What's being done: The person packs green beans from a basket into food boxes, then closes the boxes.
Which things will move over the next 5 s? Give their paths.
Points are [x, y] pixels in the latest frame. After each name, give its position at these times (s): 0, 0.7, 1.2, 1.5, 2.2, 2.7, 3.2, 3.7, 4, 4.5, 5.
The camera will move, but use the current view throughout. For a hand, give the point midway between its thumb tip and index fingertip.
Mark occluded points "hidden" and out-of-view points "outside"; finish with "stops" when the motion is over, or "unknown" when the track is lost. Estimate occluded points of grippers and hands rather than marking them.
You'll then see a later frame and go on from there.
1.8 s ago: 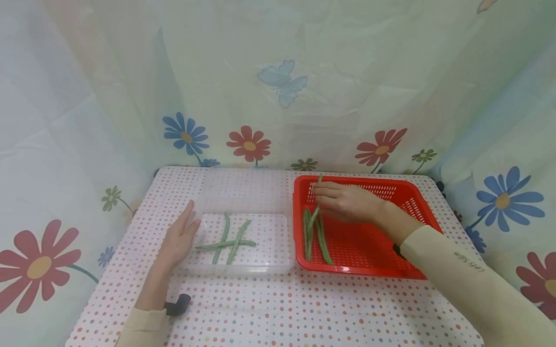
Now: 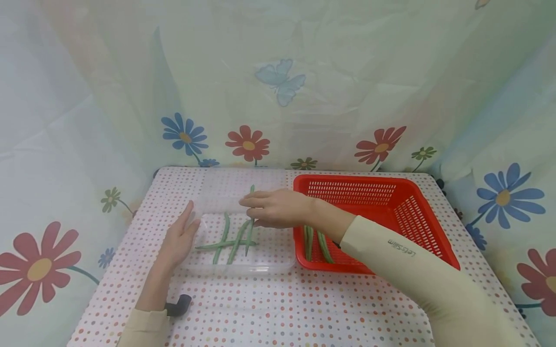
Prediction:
green bean: [251, 221] [242, 224] [242, 233] [246, 236] stops
right hand: [265, 224] [255, 229] [246, 231] [246, 228] [264, 223] unknown

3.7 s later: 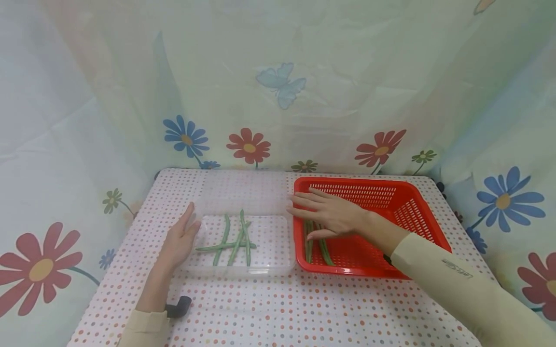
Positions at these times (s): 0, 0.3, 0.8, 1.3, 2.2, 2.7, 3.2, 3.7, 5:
green bean: hidden hidden [321, 240] [321, 240] [325, 240] [325, 237] [323, 235] [324, 240] [313, 211]
right hand: [309, 225] [314, 227] [320, 227] [328, 234] [335, 243] [334, 242] [333, 233] [328, 242] [327, 216]

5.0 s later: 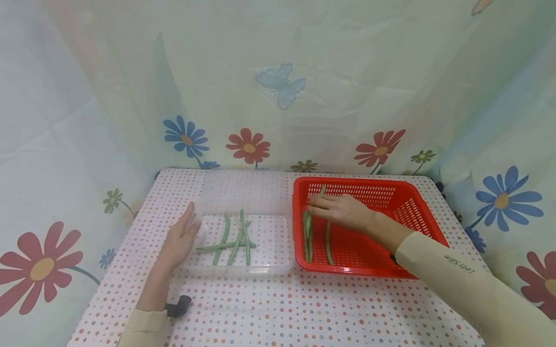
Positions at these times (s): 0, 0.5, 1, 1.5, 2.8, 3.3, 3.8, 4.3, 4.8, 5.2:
green bean: [313, 211] [305, 206] [294, 205] [276, 210] [248, 223] [247, 226] [242, 239] stops
right hand: [326, 215] [317, 213] [302, 215] [285, 221] [260, 234] [257, 236] [249, 235] [257, 228] [279, 220] [295, 214]

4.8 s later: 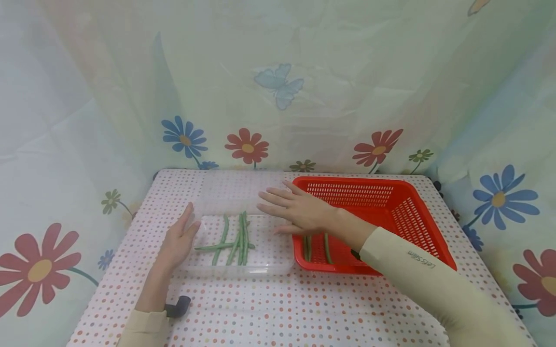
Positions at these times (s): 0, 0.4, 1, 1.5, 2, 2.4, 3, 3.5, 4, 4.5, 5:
green bean: [327, 242] [327, 242] [327, 242] [327, 242] [327, 242] [327, 242] [327, 240] [319, 232] [317, 217] [315, 211] [303, 205]
right hand: [278, 220] [293, 214] [313, 210] [317, 215] [320, 224] [327, 236] [334, 242] [332, 234] [331, 222] [331, 213] [317, 208]

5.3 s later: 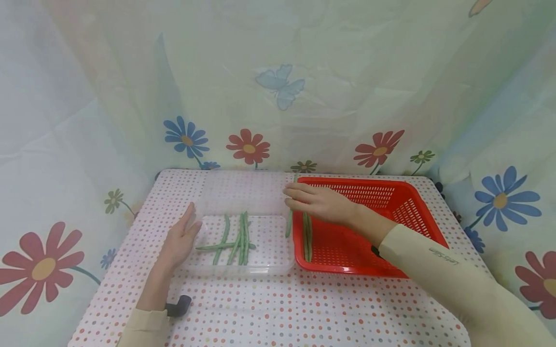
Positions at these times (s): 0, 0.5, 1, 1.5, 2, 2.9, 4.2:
green bean: [290, 205] [269, 216] [251, 220] [243, 223] [249, 225] stops
right hand: [306, 211] [282, 219] [265, 225] [255, 229] [256, 225] [289, 219] [325, 231]

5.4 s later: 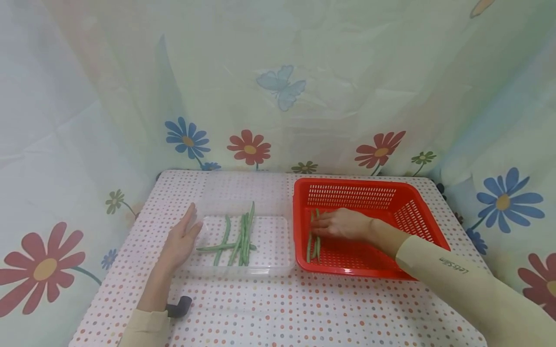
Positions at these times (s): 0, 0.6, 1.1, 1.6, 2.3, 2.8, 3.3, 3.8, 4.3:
green bean: [311, 234] [315, 220] [314, 212] [303, 205] [271, 210] [256, 218] [246, 224] [241, 227] [240, 237]
right hand: [331, 236] [329, 229] [328, 219] [317, 210] [285, 215] [268, 224] [261, 230] [255, 232] [258, 229]

